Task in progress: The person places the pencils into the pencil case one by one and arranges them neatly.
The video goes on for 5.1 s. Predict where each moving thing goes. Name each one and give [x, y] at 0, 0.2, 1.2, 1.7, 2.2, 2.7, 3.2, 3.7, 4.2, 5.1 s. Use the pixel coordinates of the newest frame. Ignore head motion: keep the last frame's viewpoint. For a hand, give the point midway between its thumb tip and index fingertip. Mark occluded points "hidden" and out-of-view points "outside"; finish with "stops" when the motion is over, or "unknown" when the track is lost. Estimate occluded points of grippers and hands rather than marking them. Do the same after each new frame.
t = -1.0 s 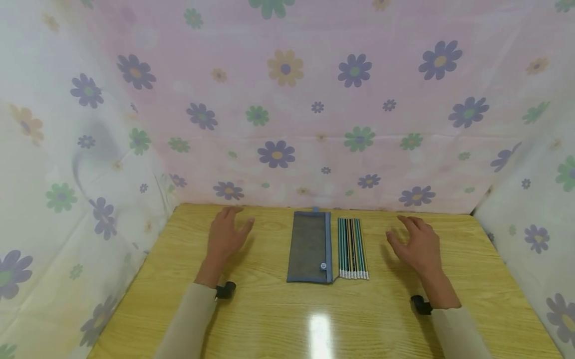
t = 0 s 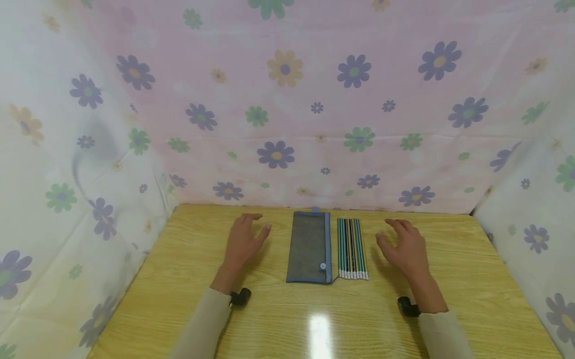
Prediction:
left hand: [260, 221] [263, 222] [289, 227] [298, 229] [310, 233] [318, 236] [322, 238] [323, 240] [322, 241] [320, 247]
right hand: [376, 228] [375, 228] [365, 231] [361, 231] [358, 233] [358, 233] [356, 236] [355, 237] [356, 239] [361, 249]

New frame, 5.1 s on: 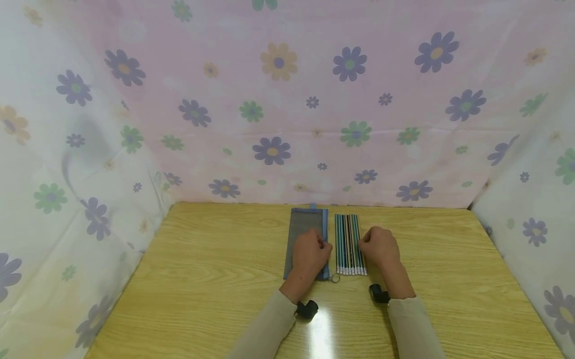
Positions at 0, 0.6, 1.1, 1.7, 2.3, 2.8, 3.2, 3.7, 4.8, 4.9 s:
yellow striped pencil: [361, 243] [362, 243] [362, 243] [358, 240] [350, 238] [343, 240] [336, 242] [333, 242] hidden hidden
right hand: [359, 246] [356, 247] [356, 246] [354, 244] [344, 240] [338, 239] [331, 241] stops

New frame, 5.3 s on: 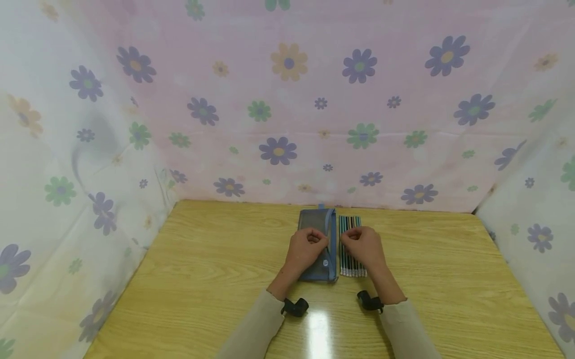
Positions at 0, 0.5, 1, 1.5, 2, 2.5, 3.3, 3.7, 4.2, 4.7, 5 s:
green striped pencil: [362, 245] [362, 245] [362, 245] [362, 245] [362, 245] [365, 246] [368, 249] [366, 249] [360, 245] [354, 242] [350, 241]
right hand: [337, 236] [345, 235] [350, 234] [355, 235] [357, 238] [358, 247] [360, 249] [359, 250] [352, 249] [348, 247] [344, 245]

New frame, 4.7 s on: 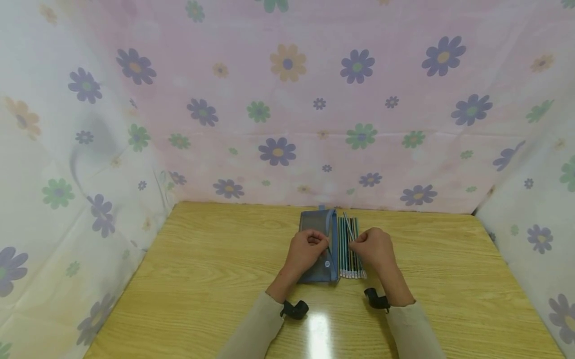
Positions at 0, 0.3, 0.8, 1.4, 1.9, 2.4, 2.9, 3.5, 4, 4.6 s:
green striped pencil: [353, 242] [349, 241] [343, 245] [338, 246] hidden hidden hidden hidden hidden hidden
right hand: [348, 248] [344, 246] [336, 244] [332, 242] [329, 242] [331, 242] [336, 238] [344, 232] [349, 232] [352, 236]

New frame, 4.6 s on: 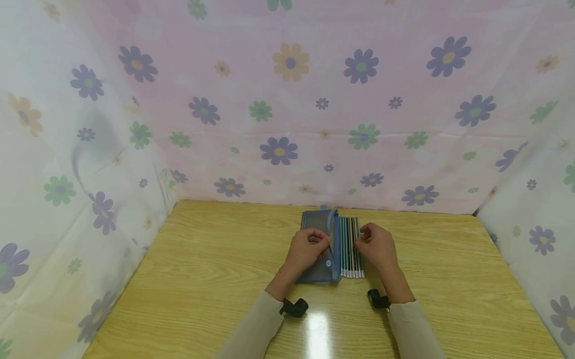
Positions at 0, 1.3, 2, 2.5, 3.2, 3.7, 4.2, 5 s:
right hand: [353, 236] [357, 251] [359, 250] [358, 251] [358, 250] [355, 250] [351, 250] [344, 247]

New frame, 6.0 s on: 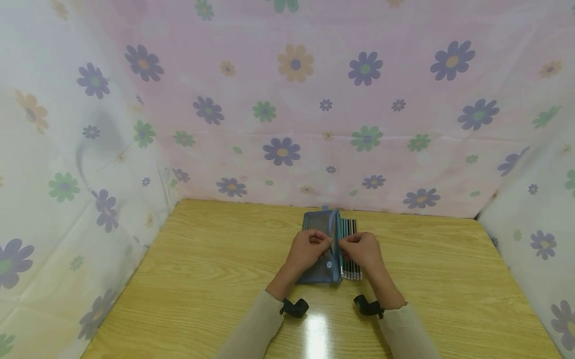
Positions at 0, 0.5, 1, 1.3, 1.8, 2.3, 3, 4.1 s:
right hand: [335, 242] [331, 243] [333, 242] [337, 240] [347, 239] [352, 240] [355, 245] [355, 253]

